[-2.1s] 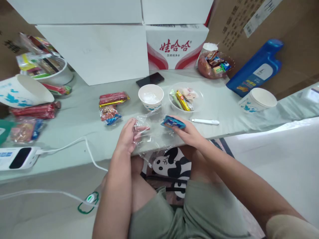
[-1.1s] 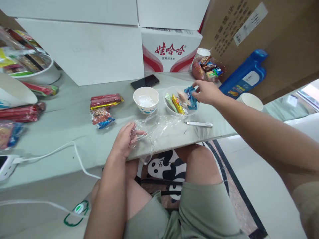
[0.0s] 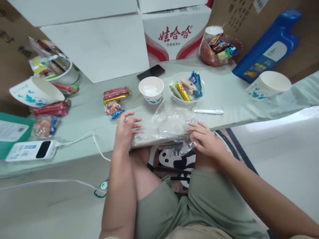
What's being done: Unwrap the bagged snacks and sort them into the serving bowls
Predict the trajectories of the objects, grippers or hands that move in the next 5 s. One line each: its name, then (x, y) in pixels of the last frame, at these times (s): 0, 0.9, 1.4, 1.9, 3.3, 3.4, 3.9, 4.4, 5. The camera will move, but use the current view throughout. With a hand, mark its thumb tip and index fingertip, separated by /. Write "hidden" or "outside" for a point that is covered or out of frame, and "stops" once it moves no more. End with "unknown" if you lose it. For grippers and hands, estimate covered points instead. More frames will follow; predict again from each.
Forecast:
clear plastic wrap: (169, 131) (188, 132) (184, 141) (185, 139) (209, 132) (207, 130) (175, 127) (184, 137) (184, 129)
left hand: (133, 116)/(133, 116) (165, 139)/(170, 136) (168, 149)/(162, 132) (150, 136)/(154, 142) (160, 124)/(154, 127) (160, 118)/(150, 122) (150, 108)/(143, 112) (156, 124)/(153, 124) (163, 129)/(158, 119)
right hand: (194, 138)/(191, 142) (214, 129)/(211, 126) (205, 147)/(208, 149) (218, 134)/(214, 138) (252, 121)/(243, 127) (250, 125)/(242, 122) (205, 115)/(209, 118) (211, 123)/(215, 125) (211, 127)/(214, 125)

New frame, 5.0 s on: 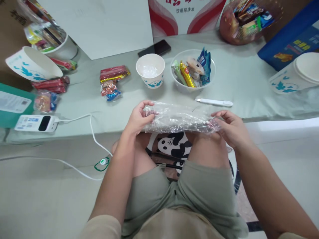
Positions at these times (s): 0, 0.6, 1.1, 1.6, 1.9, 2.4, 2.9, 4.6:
clear plastic wrap: (179, 119) (178, 131) (160, 105) (169, 123) (168, 120) (163, 116) (160, 116) hidden
left hand: (157, 117)/(153, 106) (146, 122)/(154, 101) (151, 108)/(159, 104) (153, 109)/(158, 116) (160, 116)/(159, 111) (158, 113)/(160, 111) (149, 111)/(150, 110) (101, 98)/(105, 103)
right hand: (211, 120)/(215, 118) (185, 112)/(184, 95) (167, 109)/(173, 108) (181, 116)/(179, 120) (177, 115)/(182, 106) (170, 115)/(177, 115) (170, 111)/(172, 118) unknown

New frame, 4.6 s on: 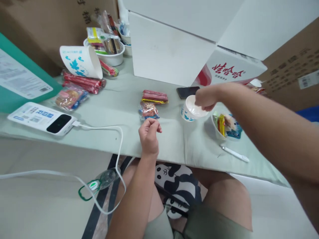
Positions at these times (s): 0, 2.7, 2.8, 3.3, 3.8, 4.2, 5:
red and yellow snack stick bundle: (155, 97) (191, 135) (189, 136) (185, 140) (189, 143) (190, 144) (204, 145)
clear plastic wrap: hidden hidden hidden hidden (201, 142) (197, 144) (195, 143)
white craft knife: (235, 153) (232, 164) (231, 158) (255, 164) stops
left hand: (157, 121)/(157, 127) (199, 148)/(192, 128) (198, 146)/(193, 131) (186, 144)/(187, 136) (181, 132)/(179, 134) (183, 138)/(185, 134) (178, 126)/(176, 130)

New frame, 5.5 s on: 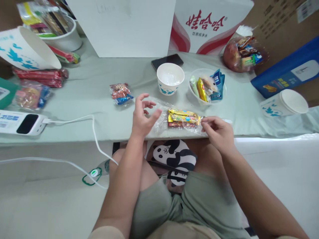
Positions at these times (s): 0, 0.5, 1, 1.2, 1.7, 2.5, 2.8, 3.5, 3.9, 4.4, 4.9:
red and yellow snack stick bundle: (183, 119) (183, 119) (180, 118) (179, 118) (177, 119) (244, 99) (214, 80) (202, 88) (209, 88) stops
clear plastic wrap: (173, 118) (186, 113) (182, 119) (182, 122) (174, 125) (174, 122) (174, 121) (173, 122) (173, 121) (181, 123) (176, 126)
left hand: (160, 109)/(149, 96) (161, 117)/(162, 118) (167, 127)/(166, 125) (167, 124)/(165, 123) (164, 117)/(161, 119) (157, 107)/(153, 109) (158, 108)/(155, 110) (159, 109)/(157, 111) (157, 107)/(154, 109) (147, 111)/(143, 111) (162, 126)/(157, 115)
right hand: (202, 122)/(201, 123) (222, 103)/(228, 99) (187, 123)/(185, 125) (187, 122)/(186, 120) (179, 127)/(177, 113) (223, 100)/(225, 89) (207, 83)/(225, 60) (196, 97)/(195, 77) (196, 151)/(197, 127) (222, 136)/(223, 138) (204, 132)/(204, 135)

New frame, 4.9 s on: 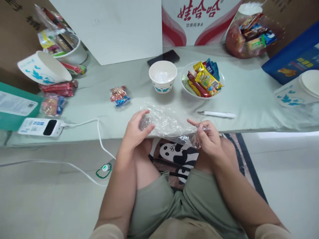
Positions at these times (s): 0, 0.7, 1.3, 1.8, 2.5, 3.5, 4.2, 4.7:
clear plastic wrap: (169, 123) (166, 119) (177, 121) (172, 124) (170, 125) (189, 141) (178, 147) (177, 141)
left hand: (155, 124)/(151, 114) (137, 110)/(134, 115) (145, 145)/(156, 125) (147, 131)/(146, 136) (135, 122)/(135, 130) (174, 149)/(176, 122) (168, 132)/(163, 122) (162, 123)/(163, 124)
right hand: (197, 128)/(199, 131) (190, 137)/(194, 123) (200, 123)/(200, 125) unknown

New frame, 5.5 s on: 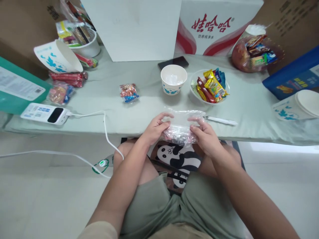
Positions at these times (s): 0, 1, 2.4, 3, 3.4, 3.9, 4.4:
clear plastic wrap: (180, 127) (180, 134) hidden hidden hidden hidden hidden
white craft knife: (221, 120) (221, 120) (221, 120) (221, 120) (221, 120) (213, 117) (194, 125)
small wrapped red and blue snack bundle: (129, 92) (129, 92) (129, 92) (159, 94) (166, 106) (173, 111) (172, 112)
left hand: (174, 123)/(173, 119) (185, 137)/(188, 129) (113, 99)/(118, 109) (135, 96)/(134, 100) (164, 107)/(157, 97) (173, 114)/(170, 104) (174, 114)/(170, 106)
right hand: (188, 125)/(187, 122) (184, 138)/(183, 135) (142, 66)/(146, 65) (157, 90)/(151, 92) (201, 121)/(200, 115) (214, 125)/(210, 126) (199, 129)/(192, 124)

